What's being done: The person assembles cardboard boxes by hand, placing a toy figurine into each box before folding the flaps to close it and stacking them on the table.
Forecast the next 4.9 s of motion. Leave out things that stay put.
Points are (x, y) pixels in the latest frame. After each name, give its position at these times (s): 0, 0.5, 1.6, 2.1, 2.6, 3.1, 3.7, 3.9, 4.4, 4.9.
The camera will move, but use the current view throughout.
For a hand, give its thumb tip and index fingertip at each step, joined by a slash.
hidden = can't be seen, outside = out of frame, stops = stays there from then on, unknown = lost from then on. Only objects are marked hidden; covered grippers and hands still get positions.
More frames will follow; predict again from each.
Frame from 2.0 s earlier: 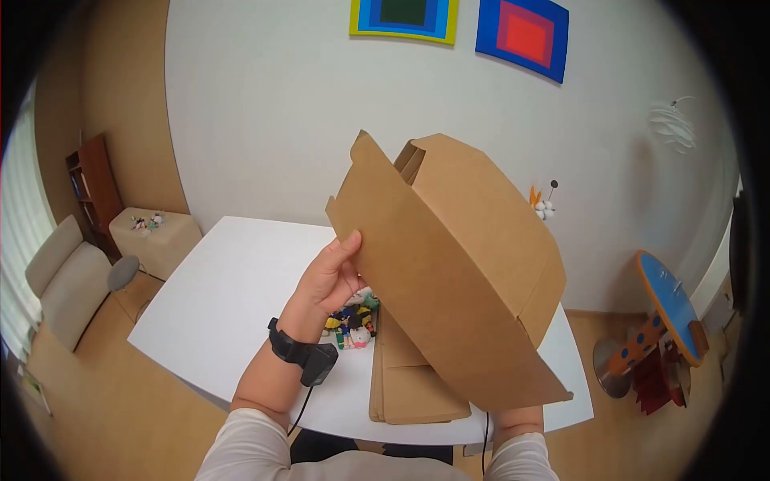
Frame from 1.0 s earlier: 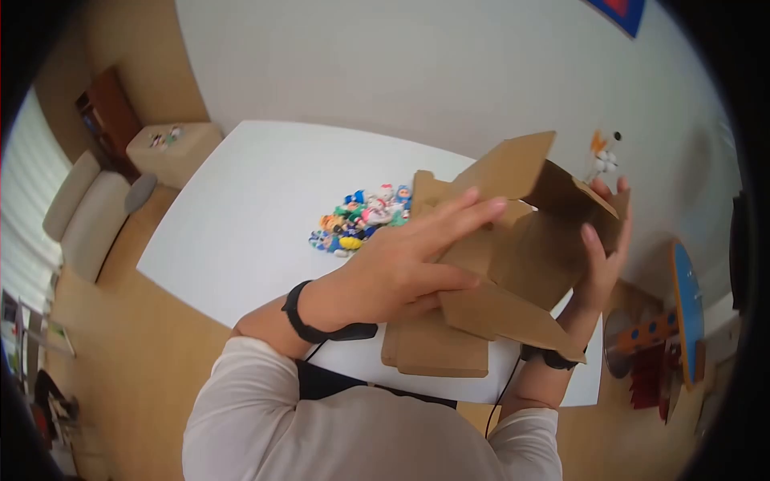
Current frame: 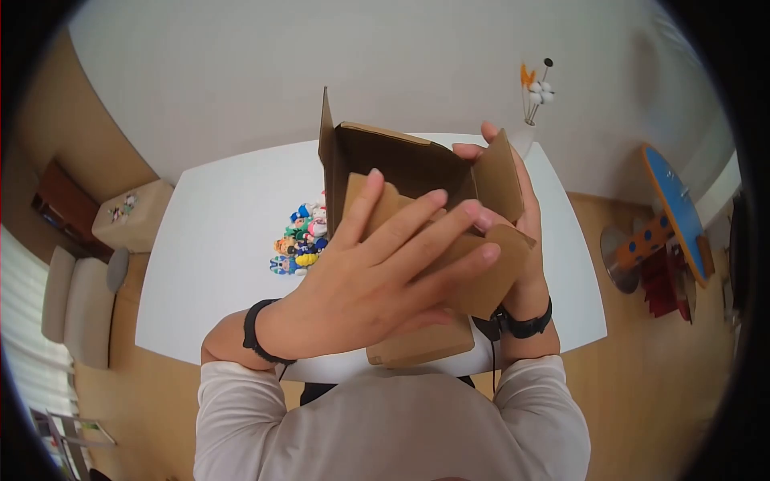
brown cardboard box: (421, 210) (424, 203) (402, 210) (389, 232) (373, 228) (382, 226) (389, 222) (391, 219) (397, 234) (401, 240)
left hand: (436, 314)/(487, 254) (421, 303)/(451, 215) (417, 258)/(415, 149) (392, 244)/(393, 164) (310, 193)/(265, 134) (336, 225)/(320, 140) (338, 189)/(314, 134) (342, 199)/(327, 138) (340, 200)/(351, 176) (358, 341)/(326, 184)
right hand: (471, 208)/(488, 128) (514, 167)/(504, 121) (446, 180)/(450, 113) (406, 201)/(406, 135) (397, 196)/(381, 137) (403, 192)/(387, 129) (404, 206)/(391, 124) (406, 180)/(423, 107) (434, 178)/(411, 157) (408, 215)/(388, 154)

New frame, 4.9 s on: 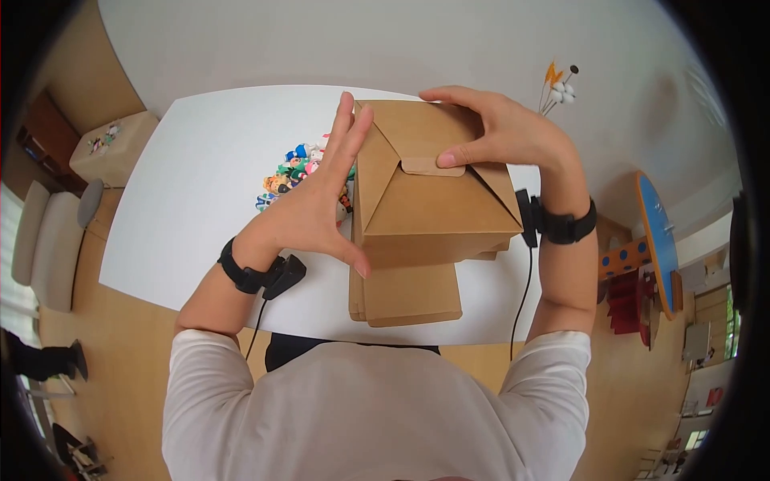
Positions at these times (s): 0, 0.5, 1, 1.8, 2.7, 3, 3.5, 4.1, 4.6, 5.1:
brown cardboard box: (433, 183) (433, 192) (432, 188) (481, 195) (427, 137) (429, 139) (427, 157) (429, 152) (427, 145) (434, 150)
blue-jacketed boy figurine on green skateboard: hidden hidden hidden hidden hidden hidden (320, 202) (324, 198) (460, 174) (459, 184)
right hand: (443, 160)/(428, 100) (440, 173)/(412, 110) (486, 75)/(457, 87) (635, 127)/(555, 100) (477, 152)/(500, 115) (500, 153)/(511, 119) (503, 155)/(504, 131) (501, 157)/(502, 132) (500, 162)/(499, 137) (496, 166)/(497, 140)

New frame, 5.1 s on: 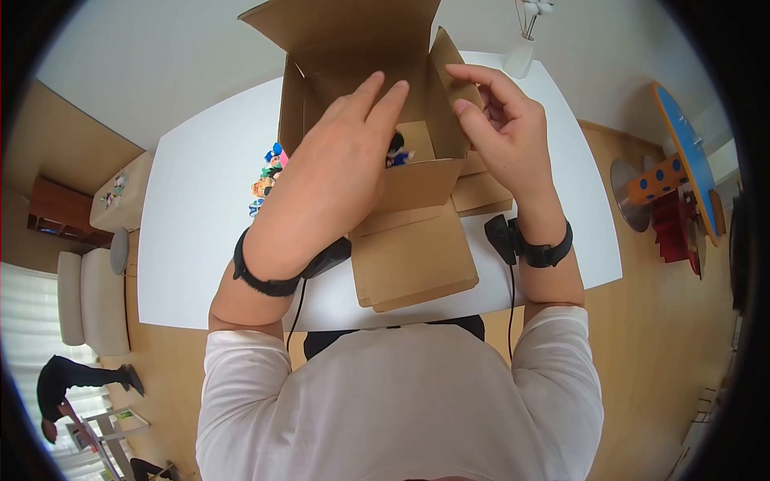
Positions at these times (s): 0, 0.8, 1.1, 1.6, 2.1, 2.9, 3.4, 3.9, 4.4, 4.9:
brown cardboard box: (375, 114) (378, 116) (381, 121) (387, 126) (385, 132) (388, 141) (386, 152) (391, 145) stops
left hand: (373, 130)/(403, 87) (303, 90)/(295, 51) (319, 105)/(304, 60) (332, 111)/(313, 60) (326, 114)/(289, 60) (284, 103)/(327, 94) (353, 162)/(358, 106) (365, 209)/(366, 126) (359, 193)/(367, 159) (365, 207)/(366, 181)
right hand: (458, 107)/(451, 76) (459, 106)/(450, 73) (458, 104)/(449, 67) (436, 73)/(436, 55) (427, 88)/(429, 61) (451, 74)/(428, 58) (428, 198)/(396, 118) (431, 197)/(397, 126) (427, 182)/(401, 126) (429, 196)/(395, 137)

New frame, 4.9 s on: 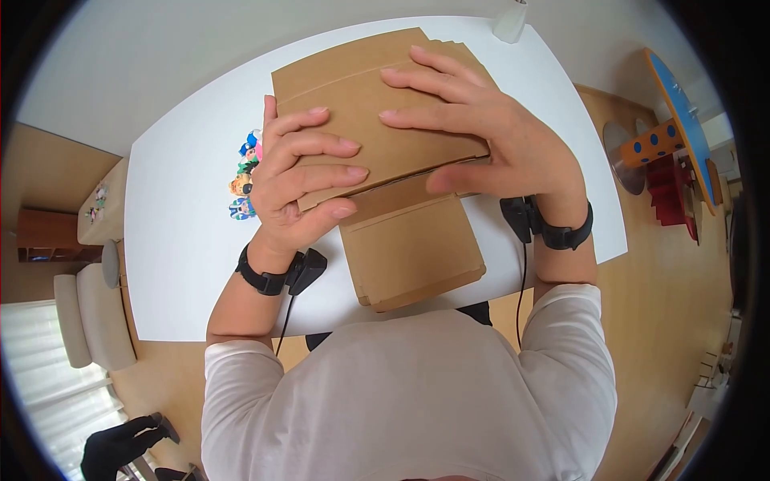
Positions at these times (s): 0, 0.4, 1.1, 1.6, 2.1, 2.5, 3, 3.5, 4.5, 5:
brown cardboard box: (379, 130) (376, 128) (379, 128) (348, 105) (172, 242) (167, 245) (149, 171) (145, 169) (140, 174) (140, 174)
brown cardboard box: (413, 238) (413, 238) (413, 238) (413, 238) (413, 238) (413, 238) (413, 238) (413, 238) (410, 156) (445, 42)
left hand: (360, 209)/(358, 176) (351, 191)/(353, 175) (356, 204)/(349, 174) (337, 281)/(164, 178) (121, 316)/(109, 288) (181, 284)/(128, 269) (148, 181)/(123, 167) (140, 160)/(113, 150) (331, 167)/(325, 134) (322, 74)/(320, 49)
right hand: (436, 188)/(390, 119) (433, 190)/(380, 115) (425, 185)/(369, 111) (381, 206)/(387, 35) (199, 298)/(163, 218) (251, 312)/(205, 275) (450, 155)/(431, 120) (525, 102)/(524, 89) (508, 126)/(511, 83) (512, 72)/(517, 37)

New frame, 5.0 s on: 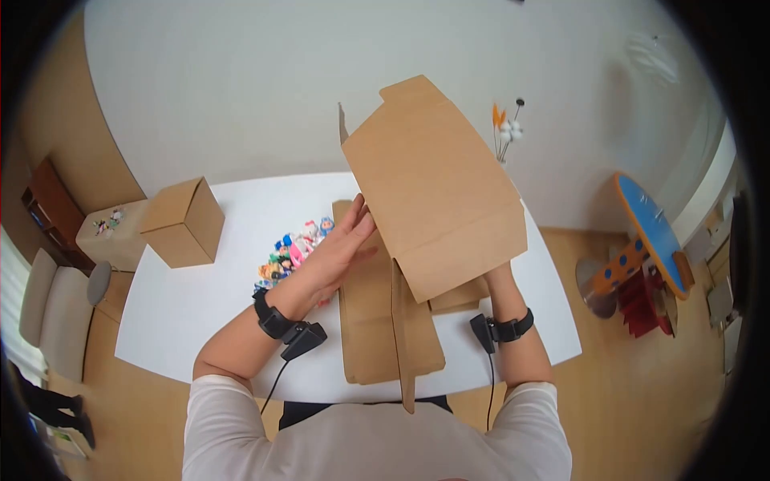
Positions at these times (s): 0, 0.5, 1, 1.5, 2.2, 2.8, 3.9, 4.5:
brown cardboard box: (431, 204) (402, 202) (393, 190) (399, 230) (392, 231) (390, 238) (391, 242) (394, 245)
left hand: (371, 213)/(363, 194) (291, 161)/(309, 147) (328, 261)/(326, 257) (353, 289)/(323, 236) (393, 259)/(404, 231) (387, 252)/(395, 220) (354, 224)/(312, 160) (379, 258)/(376, 212)
right hand: (472, 222)/(479, 197) (447, 235)/(457, 207) (520, 191)/(531, 120) (443, 213)/(458, 151) (440, 216)/(445, 158) (434, 223)/(439, 161) (429, 209)/(428, 183) (427, 210)/(416, 188)

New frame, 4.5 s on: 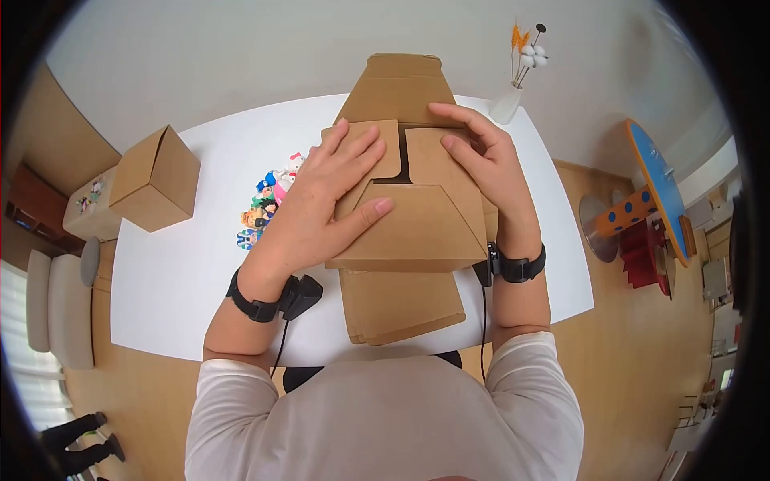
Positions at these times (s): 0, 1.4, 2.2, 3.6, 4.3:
brown cardboard box: (404, 186) (408, 201) (405, 199) (409, 211) (406, 218)
left hand: (387, 206)/(380, 143) (353, 184)/(367, 153) (381, 256)/(365, 154) (378, 276)/(362, 153) (334, 248)/(371, 277)
right hand: (449, 140)/(432, 110) (461, 145)/(441, 146) (409, 188)/(389, 146) (383, 167)/(378, 137) (457, 173)/(448, 198)

